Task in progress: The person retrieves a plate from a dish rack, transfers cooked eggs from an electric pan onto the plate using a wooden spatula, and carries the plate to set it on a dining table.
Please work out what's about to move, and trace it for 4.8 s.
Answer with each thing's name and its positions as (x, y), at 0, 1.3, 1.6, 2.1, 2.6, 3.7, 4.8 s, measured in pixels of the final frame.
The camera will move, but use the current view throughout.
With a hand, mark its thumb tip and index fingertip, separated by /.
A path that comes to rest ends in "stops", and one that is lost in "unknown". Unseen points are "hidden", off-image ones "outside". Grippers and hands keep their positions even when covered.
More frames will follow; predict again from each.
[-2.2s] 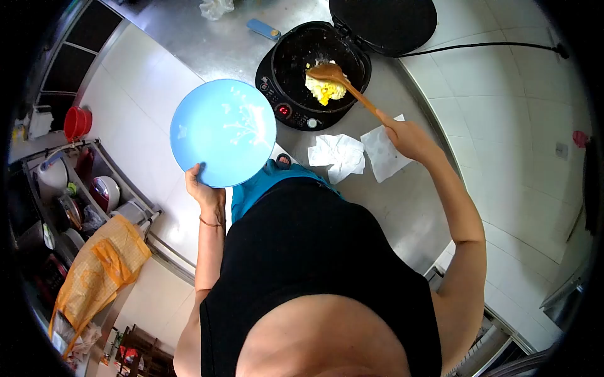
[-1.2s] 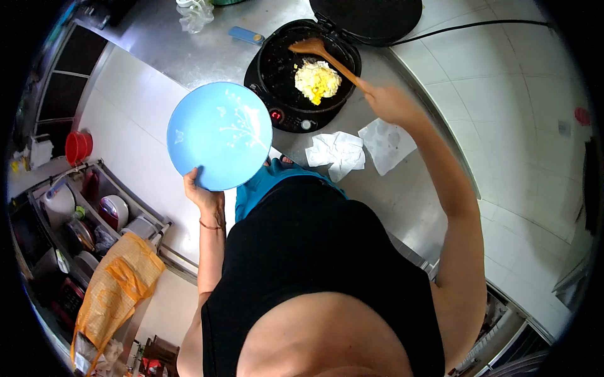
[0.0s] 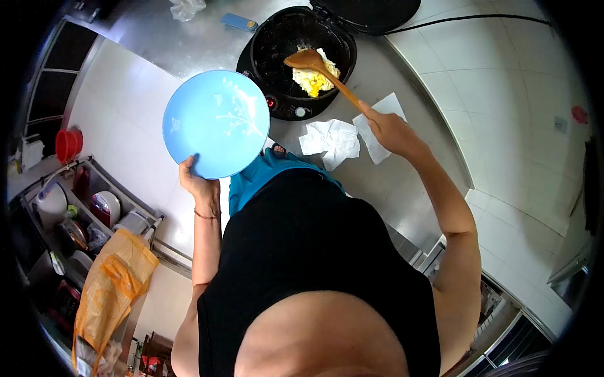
wooden spatula: (333, 79) (329, 75) (343, 64) (386, 59) (391, 76) (368, 65) (355, 63)
cooked eggs: (316, 76) (316, 77) (316, 76) (316, 76) (316, 76) (285, 63) (284, 64)
right hand: (374, 122)/(366, 103) (371, 112)/(361, 96) (382, 100)/(372, 83) (422, 85)/(411, 74) (432, 83)/(425, 84) (410, 71)/(411, 81) (401, 67)/(401, 76)

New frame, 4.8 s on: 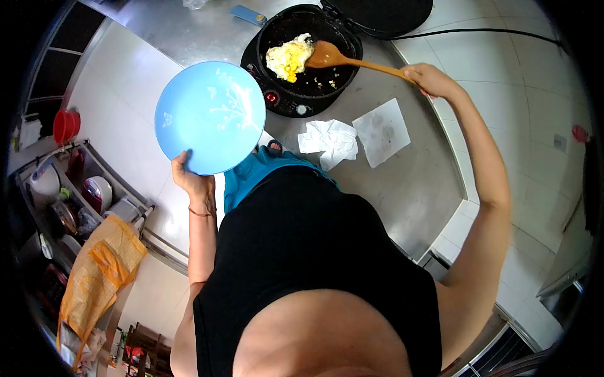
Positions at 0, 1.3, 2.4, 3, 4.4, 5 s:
light blue plate: (210, 118) (205, 122) (203, 125) (198, 122) (204, 119) (207, 118)
wooden spatula: (361, 63) (362, 76) (337, 40) (333, 70) (314, 75) (330, 79)
cooked eggs: (289, 58) (285, 60) (285, 60) (285, 60) (291, 32) (295, 33)
right hand: (407, 71)/(406, 80) (407, 75)/(416, 79) (347, 15)/(352, 13) (363, 57)/(389, 55) (332, 101)/(330, 111) (314, 132)/(319, 110)

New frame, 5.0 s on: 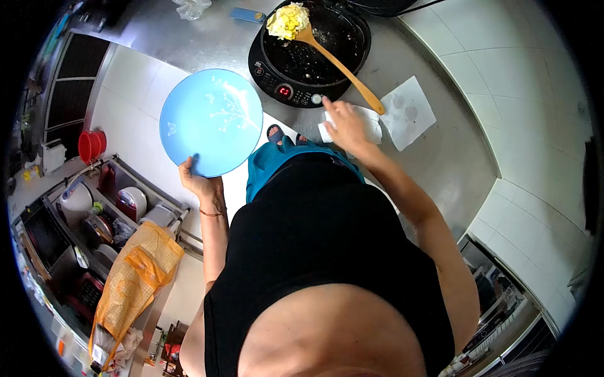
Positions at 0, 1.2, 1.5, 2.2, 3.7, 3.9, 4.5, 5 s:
light blue plate: (211, 123) (212, 120) (225, 89) (308, 42) (286, 63) (283, 66) (278, 69) hidden
wooden spatula: (336, 62) (328, 61) (347, 74) (375, 48) outside outside (336, 18) (333, 28)
cooked eggs: (288, 21) (286, 22) (306, 32) (318, 41) (292, 63) (288, 64) (282, 68) hidden
small piece of egg white: hidden hidden (291, 10) (291, 10) (291, 10) (291, 10) (301, 30) (323, 27)
left hand: (188, 156)/(192, 146) (188, 154)/(192, 144) (195, 107)/(205, 101) (265, 43)/(285, 37) (243, 76)/(259, 68) (244, 80)/(256, 72) (244, 83)/(253, 76) unknown
right hand: (328, 120)/(330, 97) (353, 100)/(358, 99) (372, 117)/(376, 114) (451, 106)/(451, 96) outside outside (392, 25)/(373, 14) (372, 49)/(363, 39)

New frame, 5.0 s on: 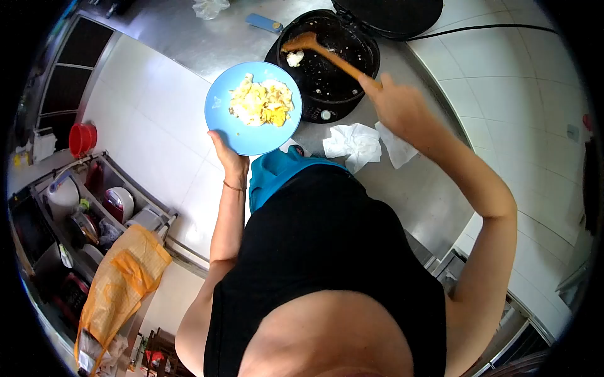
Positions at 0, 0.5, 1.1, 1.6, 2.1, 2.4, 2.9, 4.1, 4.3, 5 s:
wooden spatula: (330, 57) (350, 33) (350, 36) (347, 40) (367, 41) (342, 35) (365, 42) (332, 88) stops
black power cord with plug: (479, 26) (479, 26) (479, 26) (479, 26) (479, 26) (479, 26) (479, 26) (479, 26) (479, 26) (440, 80)
right hand: (379, 97)/(370, 80) (397, 74)/(390, 58) (394, 78)/(388, 62) (391, 87)/(384, 69) (420, 93)/(412, 76) (382, 75)/(381, 64) (421, 88)/(411, 69) (377, 103)/(386, 90) unknown

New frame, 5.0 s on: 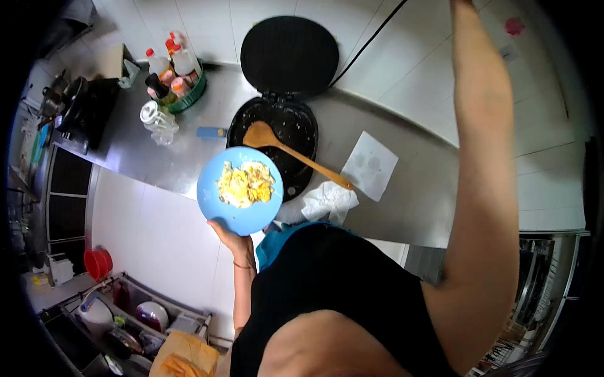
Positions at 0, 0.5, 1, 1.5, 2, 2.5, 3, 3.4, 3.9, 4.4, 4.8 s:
wooden spatula: (298, 156) (298, 156) (288, 146) (314, 103) (281, 112) (294, 108) (295, 101) (277, 105) (258, 142) (315, 100) (314, 125)
black power cord with plug: (370, 111) (368, 138) (353, 120) stops

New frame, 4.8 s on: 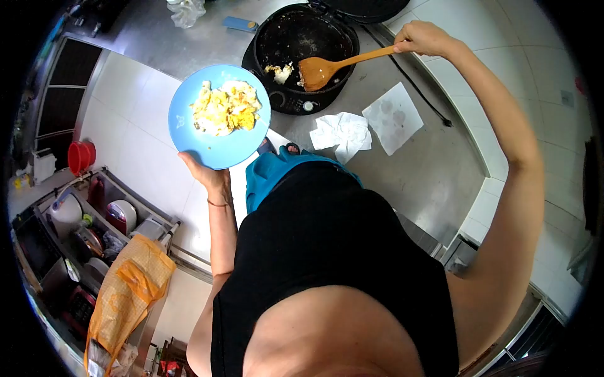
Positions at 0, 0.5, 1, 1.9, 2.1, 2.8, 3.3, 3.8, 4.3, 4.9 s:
light blue plate: (220, 116) (220, 117) (219, 118) (216, 120) (216, 120) (216, 110) (276, 70) (235, 99) hidden hidden
wooden spatula: (347, 62) (359, 36) (342, 55) (312, 45) (311, 48) (340, 64) (378, 51) (378, 69) (300, 38) (303, 51)
cooked eggs: (226, 107) (226, 109) (223, 109) (221, 110) (220, 110) (222, 102) (285, 64) (242, 92) hidden hidden
small piece of egg white: (282, 73) (282, 73) (282, 73) (270, 64) (265, 57) (278, 51) hidden hidden hidden hidden
left hand: (178, 151)/(188, 129) (180, 155)/(189, 133) (182, 157)/(190, 135) (180, 157)/(188, 136) (179, 157)/(188, 137) (174, 140)/(188, 117) (225, 85)/(247, 69) (189, 127)/(206, 105) unknown
right hand: (399, 47)/(406, 47) (402, 10)/(402, 4) (396, 36)/(394, 32) (360, 33)/(363, 33) (360, 44)/(363, 45) (397, 93)/(398, 90) (455, 99)/(465, 92) (434, 72)/(443, 76) (351, 19)/(361, 16) (355, 43)/(362, 42)

